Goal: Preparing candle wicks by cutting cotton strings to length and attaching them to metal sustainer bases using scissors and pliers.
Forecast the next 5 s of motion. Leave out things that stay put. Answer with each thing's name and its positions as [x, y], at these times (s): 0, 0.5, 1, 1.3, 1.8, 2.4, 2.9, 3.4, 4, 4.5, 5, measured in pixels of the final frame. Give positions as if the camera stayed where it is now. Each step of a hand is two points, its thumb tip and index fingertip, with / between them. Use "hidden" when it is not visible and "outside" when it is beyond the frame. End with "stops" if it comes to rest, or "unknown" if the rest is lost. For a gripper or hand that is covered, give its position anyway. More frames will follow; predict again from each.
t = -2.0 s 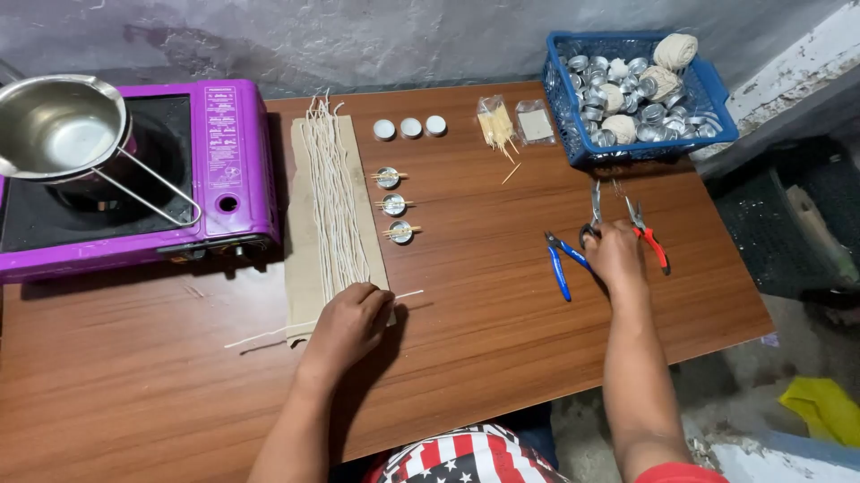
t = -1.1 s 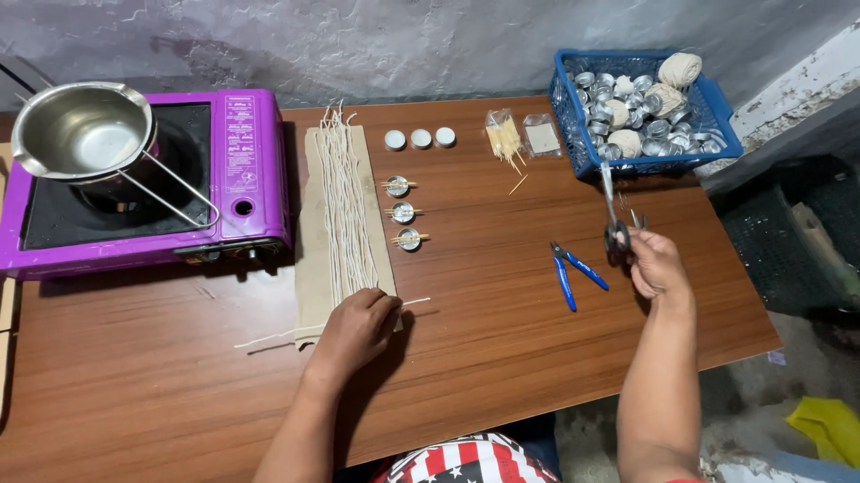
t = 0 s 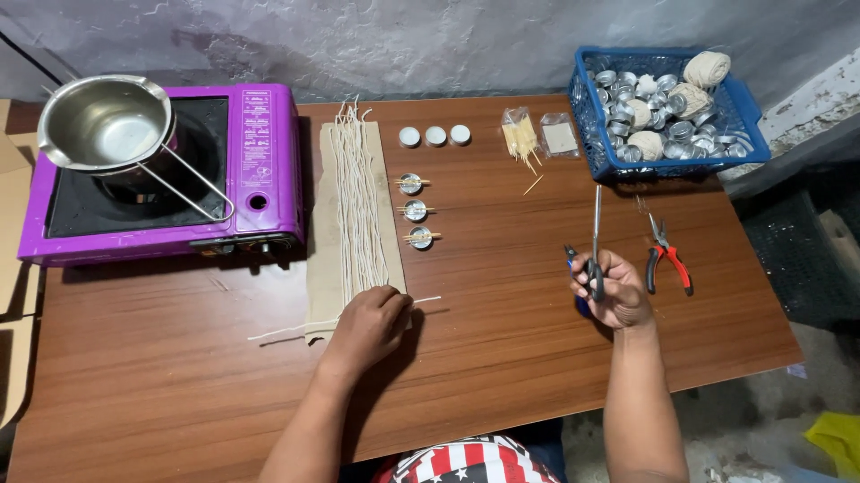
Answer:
black-handled scissors: [595, 252] [556, 264] [486, 309] [475, 317] [468, 335] [458, 345] [449, 342] [449, 341] [451, 338] [454, 338] [461, 336]
single long cotton string: [332, 322] [331, 322] [340, 321] [334, 323] [332, 333] [336, 333] [341, 335] [344, 336] [346, 336] [349, 336] [331, 337]
short piece of cotton wick: hidden hidden hidden hidden [426, 290] [428, 291] [434, 299] [435, 300] [437, 303] [440, 305] [482, 260]
left hand: [408, 309]/[406, 305] [406, 307]/[405, 303] [414, 302]/[413, 301] [408, 299]/[411, 296] [412, 308]/[408, 301] [412, 310]/[405, 308] [419, 315]/[414, 312] [419, 317]/[415, 315] [422, 320]/[418, 316] [422, 320]/[423, 315] [407, 321]/[409, 313]
right hand: [593, 287]/[600, 278] [547, 304]/[562, 303] [476, 345]/[502, 329] [476, 345]/[476, 309] [471, 363]/[465, 323] [456, 367]/[451, 354] [443, 365]/[437, 344] [442, 362]/[437, 343] [445, 360]/[440, 353] [448, 361]/[443, 355] [454, 366]/[450, 346]

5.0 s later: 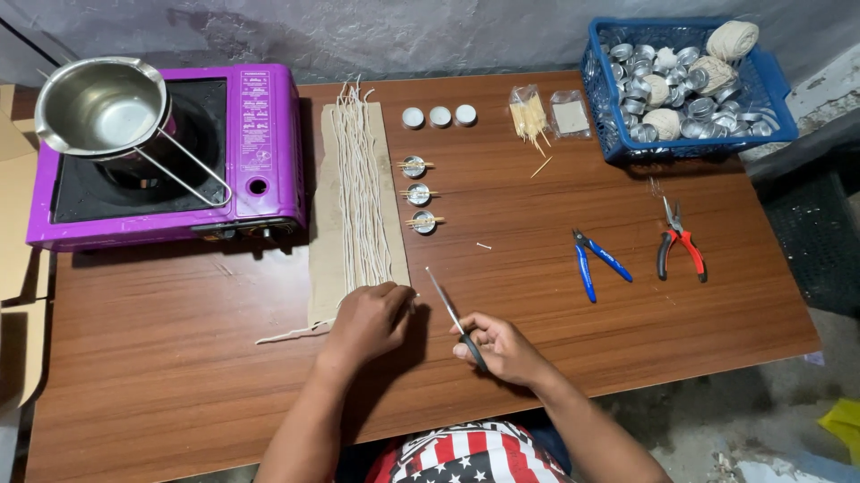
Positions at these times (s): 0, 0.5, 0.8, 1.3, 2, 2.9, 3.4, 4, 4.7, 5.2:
black-handled scissors: [458, 325] [629, 219] [634, 199] [622, 195] stops
single long cotton string: [329, 323] [240, 359] [254, 354] stops
pair of wooden toothpicks: hidden hidden hidden hidden [535, 137] [503, 212] [448, 285] [447, 283] [459, 304] [448, 297]
left hand: [406, 307]/[408, 300] [323, 350]/[329, 340] [333, 344]/[338, 341] [397, 296]/[381, 310] [409, 299]/[406, 294] [437, 292]/[439, 284] [447, 286]/[434, 265] [451, 289]/[438, 267] [449, 305]/[453, 298] [439, 303]/[438, 302]
right hand: [454, 353]/[451, 332] [637, 240]/[635, 213] [648, 217]/[640, 198] [631, 213]/[627, 195] [532, 145]/[535, 145] [516, 222]/[511, 220] [463, 295]/[459, 290] [457, 304]/[457, 290] [462, 311]/[468, 298] [609, 232]/[620, 234]

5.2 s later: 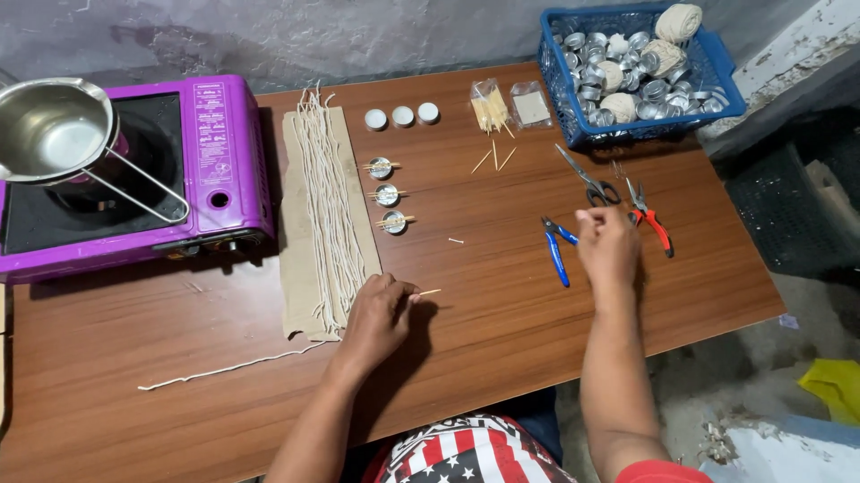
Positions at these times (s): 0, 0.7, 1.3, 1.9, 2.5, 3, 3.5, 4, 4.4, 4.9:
pair of wooden toothpicks: [425, 293] [423, 285] [418, 279] [426, 284] [424, 292] [423, 302] [410, 289] [418, 289] [419, 293] [424, 310]
left hand: [416, 299]/[416, 298] [415, 291]/[417, 289] [412, 285]/[413, 282] [417, 292]/[418, 287] [413, 293]/[416, 296] [417, 302]/[414, 307] [405, 289]/[404, 296] [409, 293]/[411, 299] [412, 300]/[414, 305] [413, 311]/[412, 318]
right hand: [578, 215]/[589, 216] [593, 225]/[589, 209] [428, 291]/[418, 291] [423, 307]/[419, 315] [426, 296]/[417, 293] [422, 294]/[432, 295] [414, 292]/[410, 289] [422, 299]/[418, 297] stops

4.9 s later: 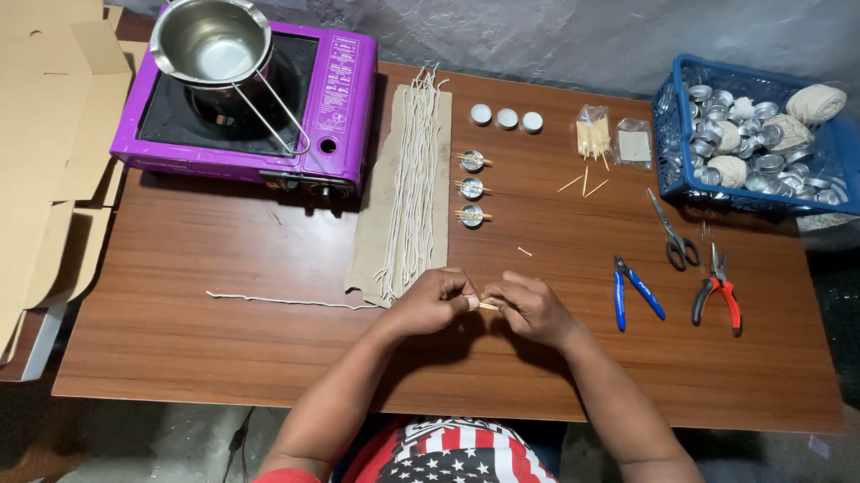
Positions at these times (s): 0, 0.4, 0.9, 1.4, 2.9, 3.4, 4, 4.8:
pair of wooden toothpicks: [484, 305] [485, 297] [486, 284] [489, 309] [494, 317] [491, 300] [489, 282] [488, 272]
left hand: [473, 301]/[470, 309] [475, 296]/[471, 302] [479, 292]/[483, 298] [480, 310]/[477, 316] [484, 319]/[479, 324] [477, 295]/[477, 303] [479, 284]/[483, 285] [478, 276]/[481, 271]
right hand: [492, 295]/[484, 295] [489, 297]/[490, 296] [487, 299]/[482, 295] [493, 300]/[488, 299] [498, 309]/[491, 311] [498, 302]/[494, 297] [510, 309]/[514, 292] [630, 285]/[608, 265]

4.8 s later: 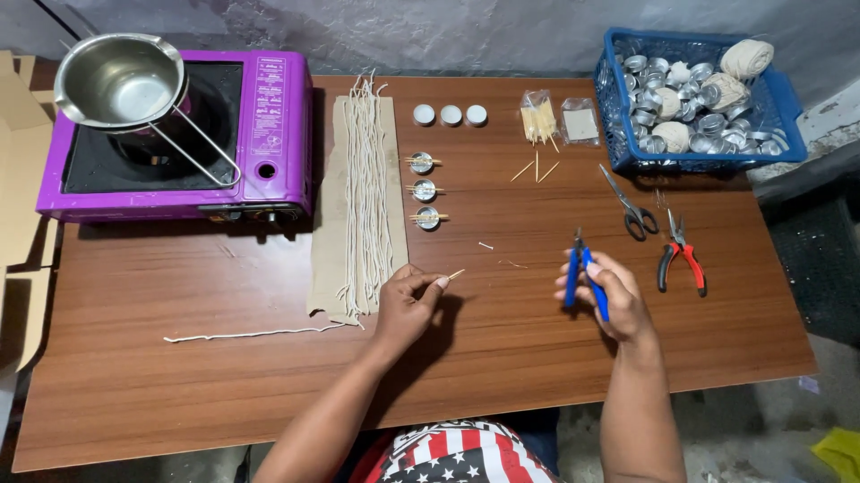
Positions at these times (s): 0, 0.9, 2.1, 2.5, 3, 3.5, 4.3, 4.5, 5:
blue-handled wire cutters: [583, 272] [484, 316] [485, 321] [482, 323] [479, 320] [479, 319] [586, 242] [591, 250] [591, 250]
pair of wooden toothpicks: [451, 276] [453, 276] [459, 280] [455, 276] [455, 276] [457, 279] [448, 278] [451, 284] [454, 296]
left hand: [442, 282]/[445, 277] [444, 283]/[446, 280] [448, 284]/[452, 281] [448, 286]/[449, 279] [445, 284]/[448, 278] [446, 284]/[449, 278] [440, 285]/[442, 280] [439, 290]/[443, 286] [450, 299]/[451, 301]
right hand: [590, 268]/[568, 252] [491, 298]/[465, 315] [484, 307]/[468, 318] [484, 309]/[463, 319] [482, 307]/[463, 317] [480, 306]/[463, 314] [578, 256]/[606, 240] [563, 249]/[573, 229] [463, 302]/[459, 293]

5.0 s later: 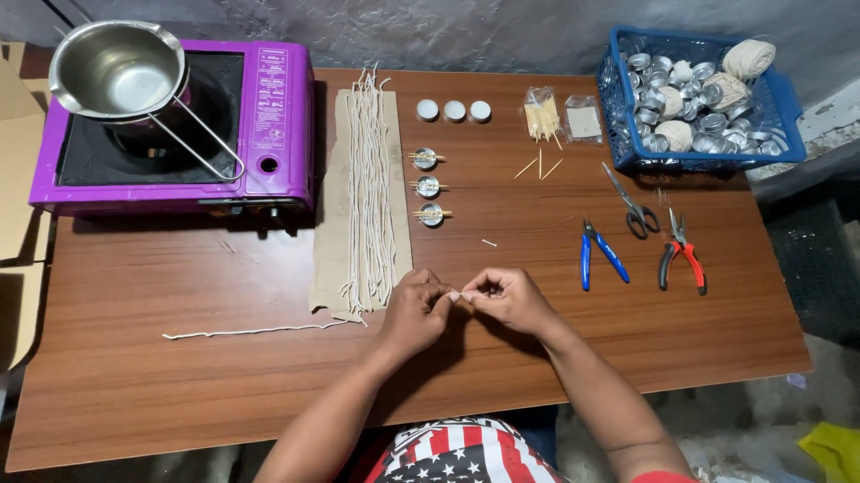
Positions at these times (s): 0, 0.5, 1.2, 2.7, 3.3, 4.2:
right hand: [467, 300]/[464, 291] [463, 304]/[461, 296] [472, 309]/[473, 306] [468, 301]/[462, 296] stops

